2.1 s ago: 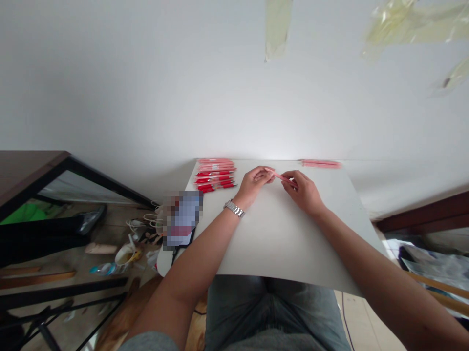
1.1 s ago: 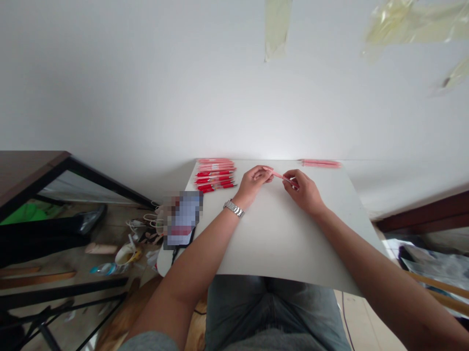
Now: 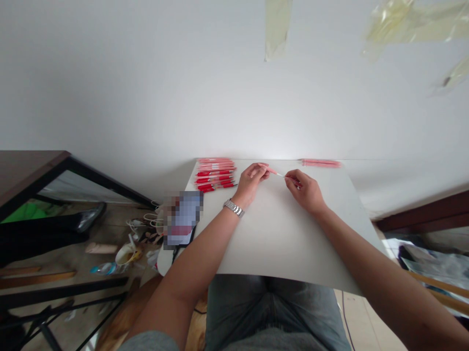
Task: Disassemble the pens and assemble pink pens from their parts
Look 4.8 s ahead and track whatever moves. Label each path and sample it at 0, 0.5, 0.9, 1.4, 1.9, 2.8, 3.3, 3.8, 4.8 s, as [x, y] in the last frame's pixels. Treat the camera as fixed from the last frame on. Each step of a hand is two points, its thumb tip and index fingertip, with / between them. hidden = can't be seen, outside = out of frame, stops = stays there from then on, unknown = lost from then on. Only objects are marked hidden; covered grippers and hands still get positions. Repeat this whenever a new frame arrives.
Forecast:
short pink pen grip section: [270, 170] [268, 169] [267, 168] [264, 168] [258, 171] [254, 174] [253, 174] hidden hidden
left hand: [267, 167]/[268, 168] [265, 166]/[266, 168] [263, 165]/[264, 167] [261, 164]/[262, 166] [261, 167]/[259, 165] [253, 176]/[256, 172] [255, 175]/[257, 170] [263, 170]/[264, 167] [273, 175]/[271, 175]

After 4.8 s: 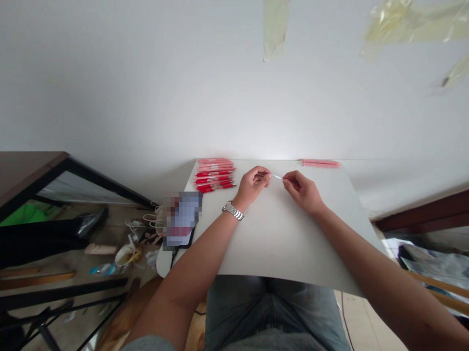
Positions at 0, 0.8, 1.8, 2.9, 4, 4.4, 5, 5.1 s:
left hand: [273, 175]/[271, 176] [269, 172]/[266, 172] [266, 171]/[261, 172] [250, 173]/[253, 170] [248, 172]/[252, 171] [260, 172]/[263, 171] [275, 179]/[277, 176] [275, 179]/[277, 176]

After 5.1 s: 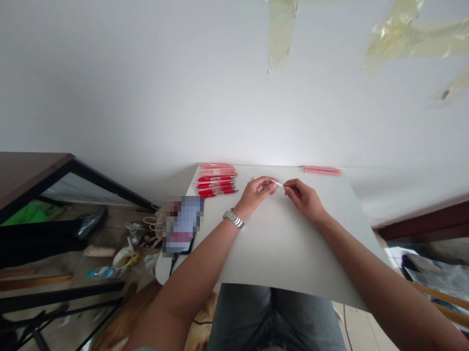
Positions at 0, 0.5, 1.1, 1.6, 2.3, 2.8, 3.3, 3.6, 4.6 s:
thin white pen refill: [279, 183] [278, 185] [276, 182] [270, 181] [273, 182] [257, 174] [246, 174] [247, 177] [249, 181]
left hand: [277, 186]/[279, 183] [278, 186]/[278, 185] [270, 178]/[269, 179] [264, 174]/[263, 173] [275, 182]/[272, 182] [259, 176]/[258, 173] [246, 177]/[246, 174] [249, 179]/[246, 181] [256, 179]/[254, 176]

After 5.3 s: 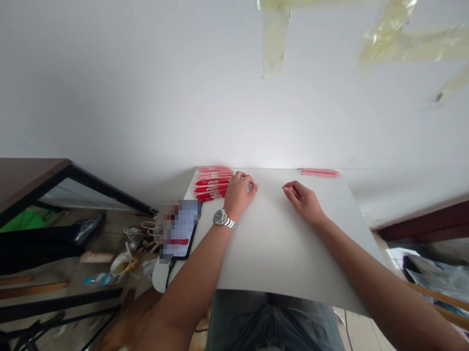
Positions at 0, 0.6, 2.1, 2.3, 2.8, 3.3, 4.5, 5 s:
left hand: [256, 185]/[254, 186] [250, 185]/[253, 183] [253, 185]/[257, 183] [254, 186]/[255, 185] [252, 187]/[254, 186] [253, 187]/[255, 186] [279, 193]/[279, 189] [278, 192]/[277, 190]
right hand: [286, 190]/[285, 192] [286, 190]/[285, 192] [286, 191]/[285, 193] [286, 191]/[285, 193] [286, 191]/[285, 193] [286, 190]/[284, 193] [283, 195]/[277, 187] [283, 195]/[279, 187]

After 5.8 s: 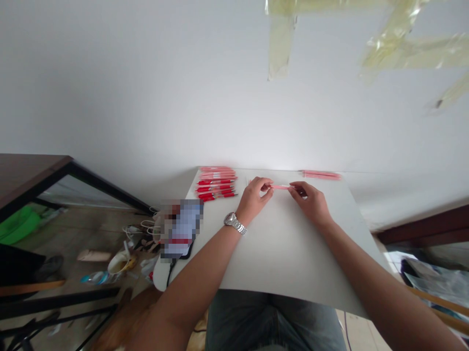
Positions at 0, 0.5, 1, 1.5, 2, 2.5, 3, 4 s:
left hand: [271, 190]/[274, 185] [272, 191]/[273, 190] [274, 193]/[274, 192] [273, 193]/[273, 193] [269, 191]/[270, 192] [262, 188]/[266, 186] stops

